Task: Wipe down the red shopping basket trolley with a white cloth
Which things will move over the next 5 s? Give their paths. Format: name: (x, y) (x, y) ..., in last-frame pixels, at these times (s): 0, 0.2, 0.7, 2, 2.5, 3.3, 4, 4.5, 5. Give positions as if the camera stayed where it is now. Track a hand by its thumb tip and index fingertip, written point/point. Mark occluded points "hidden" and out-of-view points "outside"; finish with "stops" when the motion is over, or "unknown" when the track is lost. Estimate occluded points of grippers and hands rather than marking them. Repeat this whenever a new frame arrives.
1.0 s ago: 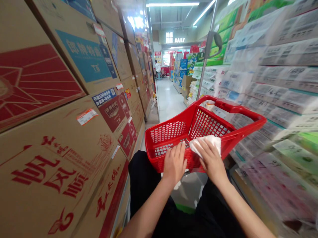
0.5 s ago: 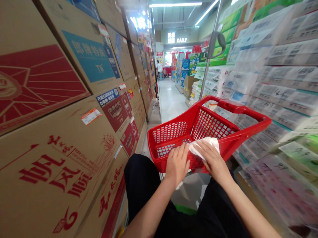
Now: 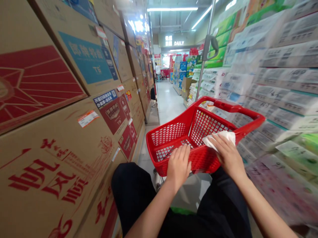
red shopping basket trolley: (193, 136) (194, 135) (195, 136) (191, 130) (189, 132) (183, 132) stops
white cloth: (221, 139) (213, 143) (221, 140) (200, 138) (215, 130) (204, 131) (201, 134) (202, 130) (202, 133)
left hand: (191, 162)/(190, 147) (192, 162)/(191, 147) (191, 160)/(191, 145) (187, 149)/(186, 136) (190, 151)/(190, 137) (184, 157)/(180, 139) (195, 159)/(192, 145) (193, 158)/(190, 150) (195, 159)/(191, 151)
right hand: (217, 150)/(210, 138) (209, 156)/(201, 143) (215, 151)/(208, 139) (200, 148)/(191, 138) (212, 139)/(202, 129) (202, 141)/(193, 133) (201, 144)/(193, 136) (203, 139)/(196, 131) (206, 144)/(196, 135)

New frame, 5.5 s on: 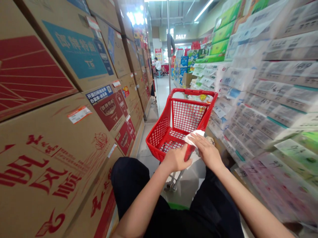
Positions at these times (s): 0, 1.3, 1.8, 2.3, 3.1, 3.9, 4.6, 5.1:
red shopping basket trolley: (179, 128) (179, 127) (179, 127) (180, 126) (181, 125) (184, 123) (181, 123) (181, 124)
white cloth: (195, 137) (189, 142) (190, 143) (198, 140) (203, 145) (213, 139) (210, 139) (209, 140)
left hand: (190, 159)/(186, 148) (185, 159)/(181, 154) (185, 159)/(180, 153) (194, 155)/(189, 150) (188, 152)/(184, 141) (190, 149)/(189, 140) (188, 149)/(186, 140) (187, 150)/(185, 138)
right hand: (201, 148)/(190, 137) (195, 154)/(186, 145) (195, 155)/(185, 145) (201, 152)/(191, 142) (201, 156)/(193, 144) (212, 148)/(205, 137) (208, 148)/(201, 137) (209, 151)/(201, 139)

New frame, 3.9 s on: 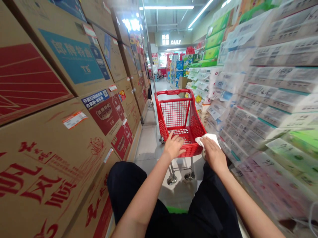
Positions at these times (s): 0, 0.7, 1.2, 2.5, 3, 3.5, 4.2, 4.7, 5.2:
white cloth: (209, 140) (205, 140) (205, 142) (208, 138) (208, 138) (201, 144) (209, 140) (205, 149) (204, 151)
left hand: (187, 151)/(185, 142) (185, 151)/(183, 142) (184, 152)/(182, 140) (191, 149)/(186, 138) (193, 150)/(189, 140) (192, 149)/(189, 141) (199, 151)/(195, 141) (198, 152)/(195, 141) (198, 148)/(197, 138)
right hand: (208, 150)/(201, 139) (204, 150)/(196, 139) (205, 152)/(197, 141) (203, 146)/(197, 138) (207, 147)/(202, 137) (197, 154)/(193, 143) (207, 147)/(205, 139) (204, 157)/(198, 144) (203, 155)/(200, 142)

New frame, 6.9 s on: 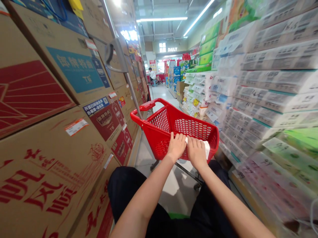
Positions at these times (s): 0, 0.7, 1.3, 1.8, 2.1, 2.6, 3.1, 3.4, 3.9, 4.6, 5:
white cloth: (200, 146) (201, 142) (212, 142) (217, 144) (200, 140) (217, 142) (204, 142) (215, 143) (211, 142) (210, 142) (190, 139)
left hand: (187, 142)/(185, 139) (187, 143)/(189, 134) (189, 145)/(192, 133) (179, 146)/(187, 134) (182, 146)/(188, 133) (183, 148)/(188, 134) (181, 149)/(186, 135) (183, 150)/(188, 136) (183, 150)/(188, 135) (173, 146)/(178, 132) (175, 146)/(175, 132)
right hand: (192, 147)/(189, 137) (193, 149)/(192, 137) (202, 150)/(203, 137) (211, 151)/(214, 139) (191, 147)/(193, 135) (206, 148)/(211, 137) (194, 150)/(196, 138) (199, 149)/(206, 137) (201, 151)/(206, 138) (201, 149)/(203, 137) (180, 150)/(181, 136)

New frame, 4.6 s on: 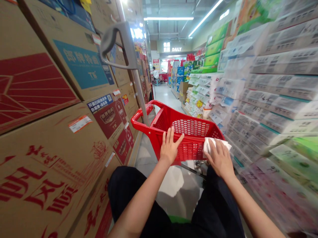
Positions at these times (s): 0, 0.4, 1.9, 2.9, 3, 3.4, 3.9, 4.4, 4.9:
red shopping basket trolley: (180, 135) (181, 135) (182, 136) (184, 136) (184, 137) (186, 138) stops
white cloth: (216, 145) (195, 142) (203, 143) (192, 141) (190, 141) (192, 142) (190, 145) (184, 145) (189, 144)
left hand: (177, 147)/(183, 134) (179, 147)/(180, 133) (181, 150)/(184, 134) (178, 146)/(180, 133) (177, 145)/(179, 132) (176, 144)/(178, 134) (170, 145)/(174, 134) (171, 145)/(173, 132) (174, 147)/(176, 130)
right hand: (206, 152)/(209, 140) (185, 152)/(187, 138) (192, 150)/(194, 138) (181, 147)/(182, 136) (179, 147)/(179, 135) (184, 146)/(184, 135) (186, 147)/(184, 136) (180, 146)/(175, 135) (185, 147)/(180, 135)

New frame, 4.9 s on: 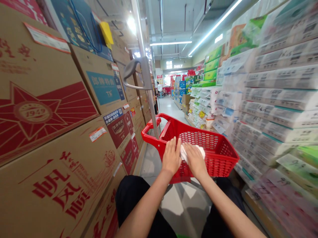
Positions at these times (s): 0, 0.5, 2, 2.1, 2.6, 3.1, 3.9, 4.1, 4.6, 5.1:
white cloth: (193, 153) (208, 155) (220, 157) (223, 158) (200, 154) (211, 156) (206, 155) (204, 155) (210, 157) (225, 159)
left hand: (178, 156)/(180, 139) (179, 158)/(181, 141) (182, 159)/(185, 145) (184, 159)/(185, 145) (181, 159)/(184, 145) (186, 160)/(186, 146) (190, 159)/(190, 146) stops
right hand: (189, 156)/(184, 144) (205, 160)/(198, 148) (218, 163)/(210, 151) (219, 163)/(212, 150) (201, 161)/(192, 149) (201, 161)/(201, 149) (202, 160)/(197, 148) (204, 162)/(197, 149) (208, 163)/(202, 149) (220, 164)/(216, 151)

